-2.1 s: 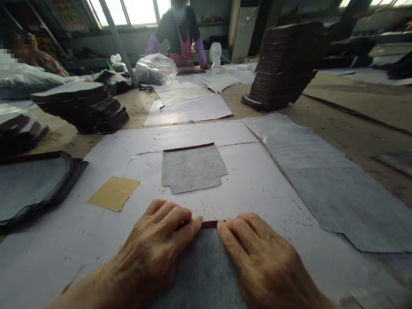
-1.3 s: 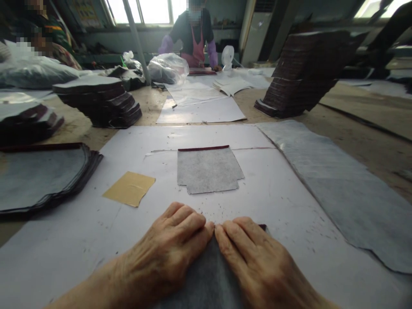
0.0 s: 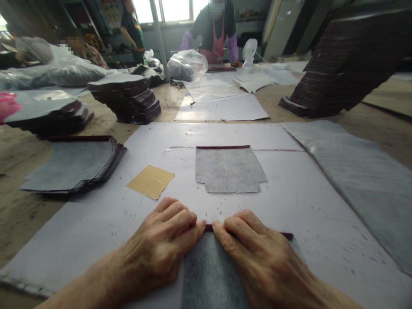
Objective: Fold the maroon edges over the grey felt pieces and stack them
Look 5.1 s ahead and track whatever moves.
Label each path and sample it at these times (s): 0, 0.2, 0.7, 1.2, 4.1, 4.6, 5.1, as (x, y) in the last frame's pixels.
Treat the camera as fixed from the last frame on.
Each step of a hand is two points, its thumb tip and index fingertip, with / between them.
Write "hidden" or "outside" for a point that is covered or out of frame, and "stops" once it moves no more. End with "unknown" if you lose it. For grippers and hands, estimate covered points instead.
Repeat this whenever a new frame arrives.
grey felt piece with maroon edge: (225, 276) (224, 276) (224, 278) (224, 283) hidden hidden (233, 207)
left hand: (187, 232)/(210, 226) (179, 233)/(206, 227) (175, 273)/(196, 252) (176, 274)/(198, 251) (192, 246)/(195, 221) unknown
right hand: (237, 245)/(213, 232) (234, 247)/(207, 226) (228, 239)/(195, 222) (227, 239)/(188, 224) unknown

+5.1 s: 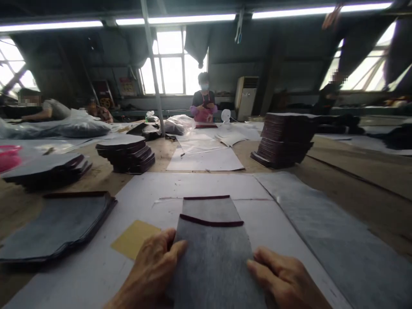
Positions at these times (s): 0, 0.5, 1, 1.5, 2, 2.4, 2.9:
grey felt piece with maroon edge: (212, 266) (209, 225) (208, 224) (208, 223) (205, 229) (210, 225) (206, 226)
left hand: (181, 237)/(177, 250) (184, 209)/(179, 220) (183, 208)/(179, 219) (182, 211)/(180, 213) (185, 211)/(181, 214) (185, 209)/(185, 209) (199, 226)/(199, 220)

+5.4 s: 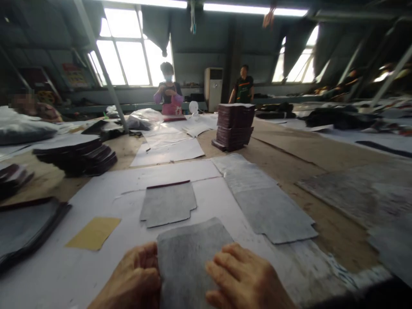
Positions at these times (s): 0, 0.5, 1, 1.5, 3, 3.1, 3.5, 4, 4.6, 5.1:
grey felt piece with maroon edge: (196, 266) (166, 299) outside (166, 302) (169, 291) (170, 291) (174, 289) (173, 291) (171, 296) (164, 297)
left hand: (161, 289)/(180, 255) (134, 264)/(144, 240) (153, 271)/(163, 243) (178, 259)/(183, 244) (184, 257)/(201, 245) (183, 257)/(201, 245) (180, 254)/(200, 239) (169, 253)/(186, 244) (171, 255)/(185, 246) (150, 255)/(169, 247)

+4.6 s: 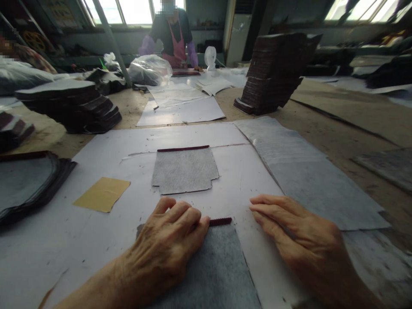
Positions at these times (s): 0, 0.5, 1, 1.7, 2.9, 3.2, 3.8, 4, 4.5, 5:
grey felt piece with maroon edge: (196, 270) (188, 272) (181, 271) (174, 272) (165, 270) (163, 267) (168, 266) stops
left hand: (195, 230)/(212, 221) (170, 227)/(193, 220) (175, 232)/(191, 227) (146, 230)/(169, 224) (131, 239)/(154, 229) (134, 245)/(156, 233) (125, 274)/(146, 251) (125, 276)/(145, 249) (116, 279)/(140, 249) (119, 273)/(141, 249)
right hand: (260, 212)/(245, 213) (225, 235)/(206, 221) (209, 231)/(196, 225) (200, 237)/(186, 226) (179, 238)/(165, 233) (171, 239)/(160, 233) (168, 236)/(144, 229) (174, 235)/(145, 232) (171, 237)/(140, 231) (170, 223)/(148, 226)

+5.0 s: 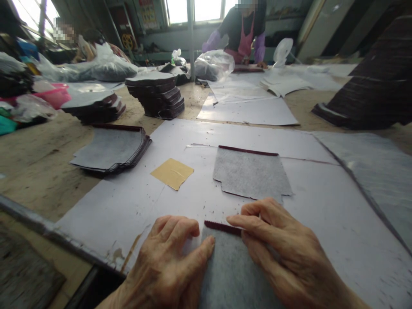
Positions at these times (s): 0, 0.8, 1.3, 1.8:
grey felt piece with maroon edge: (248, 276) hidden hidden (262, 232)

